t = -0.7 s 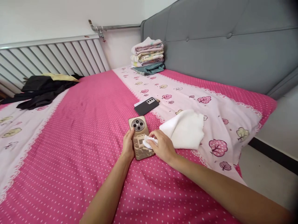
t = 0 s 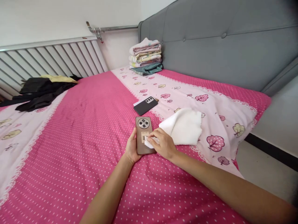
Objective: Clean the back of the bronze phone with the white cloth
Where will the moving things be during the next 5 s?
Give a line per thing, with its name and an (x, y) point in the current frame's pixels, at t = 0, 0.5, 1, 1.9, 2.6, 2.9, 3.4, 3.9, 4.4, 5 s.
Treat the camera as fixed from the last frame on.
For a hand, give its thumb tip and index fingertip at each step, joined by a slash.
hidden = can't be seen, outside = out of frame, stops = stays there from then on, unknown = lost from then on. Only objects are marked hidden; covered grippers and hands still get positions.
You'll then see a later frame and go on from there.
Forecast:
bronze phone: (145, 135) (138, 134) (144, 134) (152, 138) (149, 136) stops
white cloth: (182, 128) (180, 128) (181, 127) (187, 125) (182, 126) (184, 125) stops
left hand: (137, 128)/(149, 130) (129, 128)/(145, 128) (133, 128)/(149, 129) (147, 137)/(158, 133) (144, 138)/(149, 131) (148, 141)/(155, 138) (146, 140)/(155, 129) (143, 138)/(153, 129) stops
right hand: (149, 138)/(150, 138) (146, 147)/(145, 144) (151, 136)/(147, 134) (163, 123)/(159, 117) (149, 139)/(146, 122) (149, 139)/(151, 119) (152, 134)/(159, 114) stops

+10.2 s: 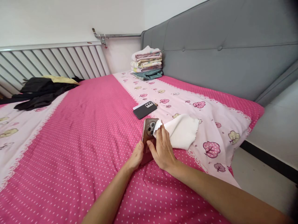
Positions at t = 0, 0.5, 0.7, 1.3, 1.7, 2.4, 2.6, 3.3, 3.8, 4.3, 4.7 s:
left hand: (141, 141)/(153, 136) (141, 141)/(154, 135) (141, 141)/(153, 135) (141, 141)/(152, 134) (141, 141)/(152, 135) (141, 140)/(153, 135) (141, 140)/(153, 134) (141, 140)/(153, 134) (140, 139)/(152, 134) (136, 136)/(148, 130) (137, 137)/(147, 132)
right hand: (149, 141)/(157, 124) (149, 141)/(157, 124) (149, 141)/(157, 124) (149, 141)/(157, 124) (149, 141)/(157, 125) (149, 141)/(157, 124) (149, 141)/(157, 125) (149, 141)/(157, 124) (149, 142)/(156, 125) (146, 146)/(148, 130) (150, 143)/(144, 130)

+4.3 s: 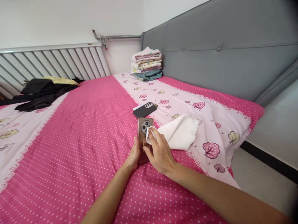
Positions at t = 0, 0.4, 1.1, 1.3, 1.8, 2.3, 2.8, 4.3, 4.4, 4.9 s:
bronze phone: (145, 141) (146, 141) (149, 143) (150, 144) (150, 143) (146, 142) (143, 141) (144, 141) (143, 141) (141, 141)
white cloth: (179, 133) (177, 133) (179, 133) (182, 132) (182, 132) (180, 133) (176, 135) stops
left hand: (136, 137)/(148, 131) (136, 138)/(147, 133) (144, 144)/(153, 136) (144, 145)/(154, 134) (142, 142)/(155, 136) (135, 138)/(149, 133) (132, 136)/(148, 136) (132, 140)/(145, 137) (131, 139)/(147, 137) (128, 138)/(146, 135)
right hand: (146, 147)/(148, 130) (149, 144)/(143, 131) (156, 137)/(150, 124) (158, 134)/(155, 120) (161, 132)/(157, 119) (158, 137)/(152, 126) (149, 146)/(142, 138) (144, 150)/(137, 140) (145, 150)/(138, 141) (151, 147)/(144, 137)

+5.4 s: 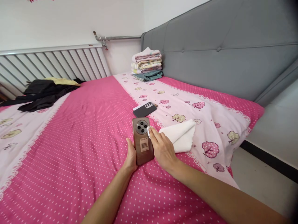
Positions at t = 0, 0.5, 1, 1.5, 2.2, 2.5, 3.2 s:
bronze phone: (143, 141) (131, 136) (128, 135) (139, 136) (137, 136) (131, 136) (125, 135)
white cloth: (177, 136) (173, 138) (170, 139) stops
left hand: (129, 137)/(147, 134) (116, 135)/(139, 131) (114, 135)/(134, 129) (127, 138)/(146, 138) (125, 137)/(144, 138) (116, 136)/(137, 132) (112, 135)/(132, 127)
right hand: (155, 139)/(149, 130) (148, 148)/(140, 142) (141, 157)/(133, 151) (141, 153)/(133, 144) (140, 154)/(132, 147) (137, 161)/(129, 156) (143, 152)/(133, 144)

